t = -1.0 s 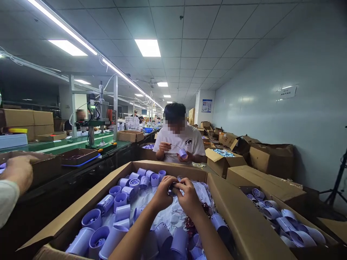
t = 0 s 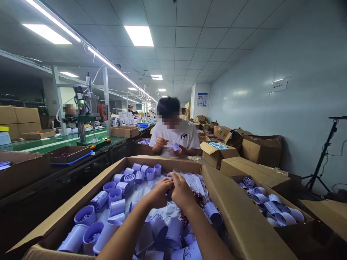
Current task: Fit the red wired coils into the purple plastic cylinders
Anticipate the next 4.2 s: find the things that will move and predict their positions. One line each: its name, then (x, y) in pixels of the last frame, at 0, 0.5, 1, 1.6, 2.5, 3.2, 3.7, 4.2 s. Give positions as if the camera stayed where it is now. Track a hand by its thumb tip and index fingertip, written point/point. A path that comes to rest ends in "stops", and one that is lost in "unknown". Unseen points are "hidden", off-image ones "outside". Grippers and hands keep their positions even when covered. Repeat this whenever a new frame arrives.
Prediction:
purple plastic cylinder: (170, 192) (168, 190) (169, 193) (169, 189) (170, 189) (202, 161) hidden hidden
left hand: (165, 199)/(178, 193) (162, 195)/(176, 185) (163, 199)/(178, 192) (162, 198)/(175, 189) (164, 194)/(175, 188) (167, 197)/(166, 189) unknown
right hand: (175, 187)/(167, 178) (170, 187)/(168, 175) (174, 189)/(165, 181) (173, 190)/(165, 179) (171, 190)/(168, 189) (200, 162)/(196, 163) (165, 186)/(168, 190) (169, 217)/(170, 211)

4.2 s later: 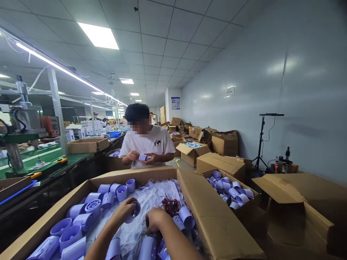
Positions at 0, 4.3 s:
right hand: (146, 239)/(147, 231) outside

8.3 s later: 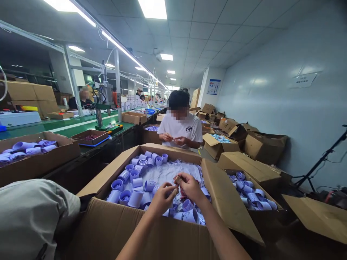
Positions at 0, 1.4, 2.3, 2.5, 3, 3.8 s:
purple plastic cylinder: (165, 209) (174, 217) (184, 221) (186, 223) (189, 221) (190, 228)
red wired coil: (176, 181) hidden (188, 221) hidden hidden hidden
left hand: (177, 190)/(179, 189) (182, 224)/(174, 200) (192, 226)/(185, 208) (190, 223)/(186, 210) (189, 218)/(187, 208) (194, 226)/(187, 216)

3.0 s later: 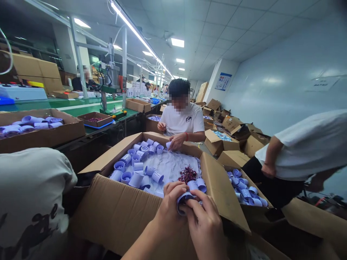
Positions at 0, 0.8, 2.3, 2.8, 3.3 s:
purple plastic cylinder: (186, 203) (187, 208) (186, 210) (238, 189) hidden
left hand: (186, 201)/(185, 191) (190, 208)/(185, 197) (183, 206)/(191, 202) (181, 185)/(185, 180) unknown
right hand: (188, 203)/(184, 202) (187, 212)/(187, 204) (189, 211)/(184, 206) (242, 185)/(241, 189) (201, 168)/(200, 168)

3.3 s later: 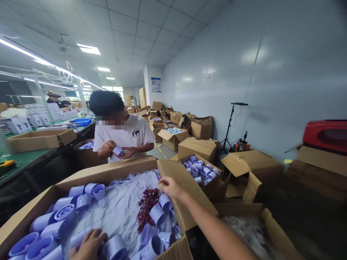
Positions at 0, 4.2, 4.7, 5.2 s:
purple plastic cylinder: (81, 239) hidden outside outside

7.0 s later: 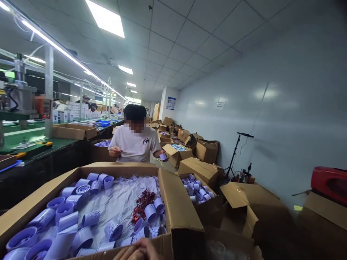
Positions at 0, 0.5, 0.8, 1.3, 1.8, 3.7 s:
purple plastic cylinder: hidden hidden hidden hidden (96, 214) outside
red wired coil: hidden hidden hidden hidden (129, 216) (151, 255)

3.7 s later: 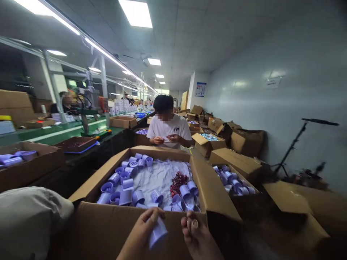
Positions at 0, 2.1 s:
left hand: (159, 214)/(163, 220) (161, 241)/(165, 214)

